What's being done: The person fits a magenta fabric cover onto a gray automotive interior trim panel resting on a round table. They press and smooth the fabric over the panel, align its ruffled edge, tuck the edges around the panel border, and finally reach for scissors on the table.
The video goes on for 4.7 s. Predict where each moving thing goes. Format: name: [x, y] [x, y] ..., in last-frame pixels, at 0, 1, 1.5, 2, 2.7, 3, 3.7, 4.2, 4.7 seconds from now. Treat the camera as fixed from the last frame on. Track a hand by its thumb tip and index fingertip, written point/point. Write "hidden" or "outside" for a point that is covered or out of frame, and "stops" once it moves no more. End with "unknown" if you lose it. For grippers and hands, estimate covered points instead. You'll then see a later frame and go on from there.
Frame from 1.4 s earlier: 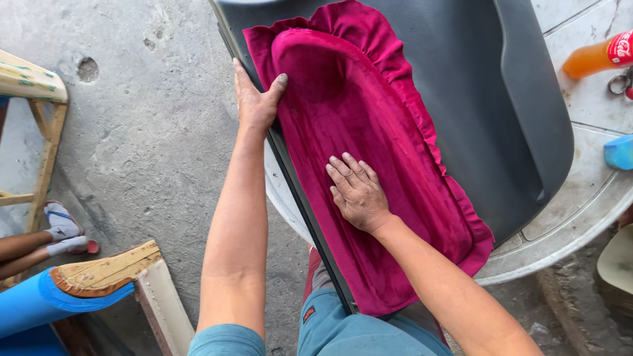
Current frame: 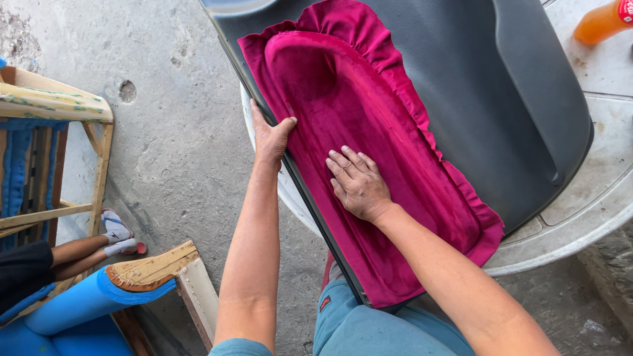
magenta fabric cover: [368, 156] [368, 158] [369, 158] [371, 157] [371, 157] [371, 156] [377, 158] [382, 155] [376, 161]
left hand: [293, 121]/[250, 100] [289, 113]/[250, 102] [290, 112]/[249, 98] [292, 105]/[245, 87] [294, 107]/[244, 84] [289, 109]/[245, 84] [304, 104]/[257, 84] [311, 106]/[263, 85] [307, 100]/[275, 62]
right hand: [333, 181]/[329, 160] [332, 182]/[328, 161] [332, 181]/[328, 159] [334, 179]/[329, 158] [336, 178]/[331, 157] [336, 179]/[331, 158] [375, 111]/[371, 73] [373, 61]/[393, 32] [389, 104]/[381, 69]

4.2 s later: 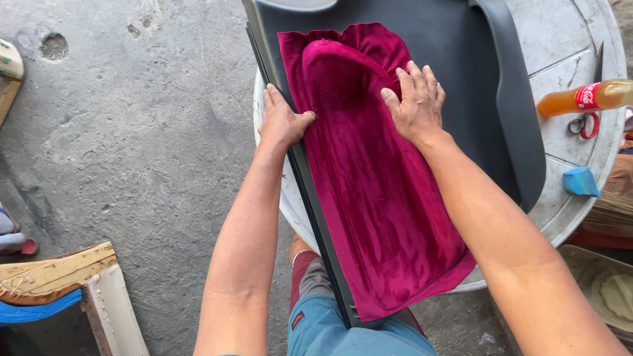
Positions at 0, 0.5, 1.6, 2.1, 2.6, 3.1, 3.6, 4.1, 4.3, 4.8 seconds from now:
magenta fabric cover: [374, 176] [372, 180] [341, 130] [339, 128] [369, 156] [377, 167] [380, 169] [385, 192] [380, 190] [378, 188]
left hand: [313, 117]/[265, 84] [315, 110]/[295, 66] [333, 53]/[300, 30] [322, 61]/[300, 31] [312, 63]/[318, 25] [338, 166]/[335, 133] [339, 205]/[355, 182] [320, 146]/[339, 110] [313, 149]/[332, 116] [331, 130]/[355, 101]
right hand: [385, 90]/[401, 70] [391, 131]/[391, 99] [379, 129]/[371, 93] [380, 130]/[373, 90] [347, 183]/[357, 174] [359, 237]/[384, 227] [359, 240]/[383, 230] [380, 242]/[415, 247] [370, 246]/[399, 251] [361, 242]/[387, 242]

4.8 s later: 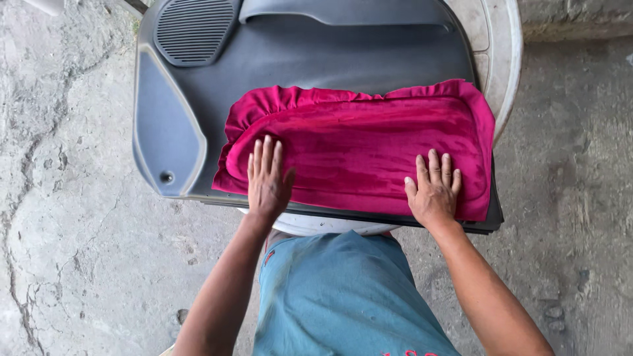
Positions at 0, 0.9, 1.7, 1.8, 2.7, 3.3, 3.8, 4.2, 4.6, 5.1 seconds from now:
magenta fabric cover: [361, 148] [363, 155] [373, 160] [366, 158] [359, 150] [360, 151] [356, 150] [356, 150] [361, 150] [353, 150]
left hand: [293, 171]/[277, 143] [291, 147]/[288, 126] [256, 193]/[257, 166] [256, 201]/[256, 172] [261, 202]/[248, 167] [262, 188]/[256, 154] [259, 212]/[251, 177] [265, 203]/[249, 169] [264, 196]/[253, 166] [238, 166]/[234, 166]
right hand: [407, 181]/[420, 156] [324, 139]/[323, 121] [445, 143]/[480, 130] [398, 150]/[433, 133] [311, 190]/[318, 162] stops

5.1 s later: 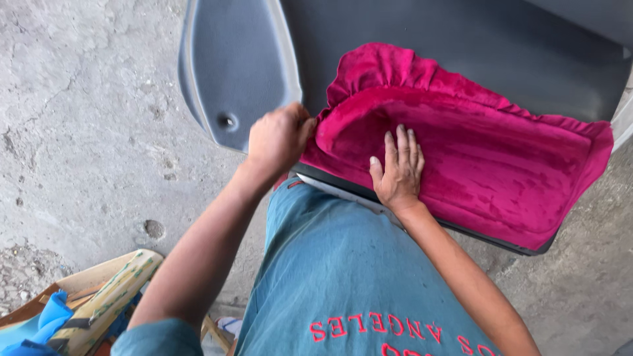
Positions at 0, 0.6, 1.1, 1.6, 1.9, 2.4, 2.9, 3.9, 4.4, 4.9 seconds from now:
left hand: [315, 123]/[305, 118] [314, 105]/[329, 55] [311, 133]/[318, 72] [311, 144]/[290, 90] [309, 141]/[305, 79] [322, 115]/[346, 62] [330, 96]/[369, 40] [322, 158]/[317, 123] [313, 155]/[315, 119] [310, 135]/[305, 115]

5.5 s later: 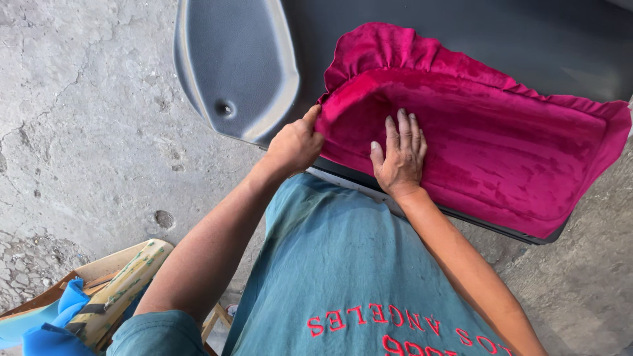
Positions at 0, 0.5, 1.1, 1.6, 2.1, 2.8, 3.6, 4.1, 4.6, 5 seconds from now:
magenta fabric cover: [463, 133] [456, 129] [449, 122] [450, 126] [450, 127] [451, 134] [456, 135] [454, 132] [459, 136] [461, 136]
left hand: [315, 133]/[315, 104] [342, 172]/[329, 130] [340, 171]/[333, 121] [337, 165]/[323, 121] [321, 190]/[321, 146] [324, 188]/[352, 158] [326, 174]/[351, 141] [316, 170]/[344, 137] [321, 159]/[334, 133] [335, 138]/[332, 104]
right hand: [373, 145]/[389, 119] [388, 150]/[403, 122] [397, 151]/[411, 121] [422, 152]/[428, 137] [451, 192]/[459, 191] [431, 187]/[440, 187] [375, 187]/[385, 162] [387, 182]/[400, 157] [345, 165]/[358, 135] [338, 165]/[348, 132]

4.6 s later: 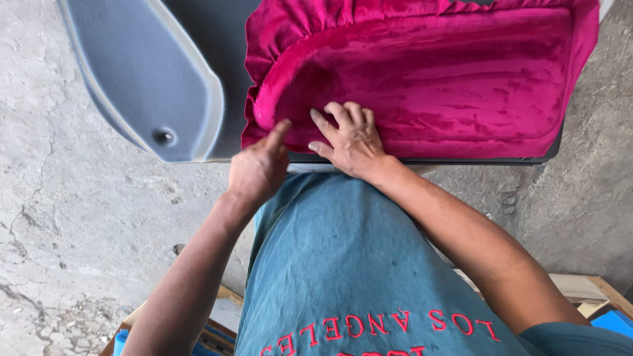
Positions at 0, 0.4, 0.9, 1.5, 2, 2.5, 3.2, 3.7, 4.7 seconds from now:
magenta fabric cover: [415, 77] [416, 77] [410, 75] [394, 91] [399, 88] [399, 93] [400, 89] [410, 84] [411, 89]
left hand: [284, 150]/[288, 119] [288, 125]/[269, 91] [296, 110]/[273, 66] [287, 115]/[262, 75] [280, 117]/[256, 73] [278, 117]/[254, 72] [276, 115]/[252, 72] [278, 115]/[252, 72] [340, 131]/[358, 106]
right hand: [313, 147]/[314, 113] [305, 150]/[303, 113] [333, 153]/[335, 123] [496, 131]/[532, 108] [316, 143]/[326, 102] [493, 127]/[529, 107] [399, 100]/[423, 65] [348, 125]/[370, 81] [358, 119]/[370, 84]

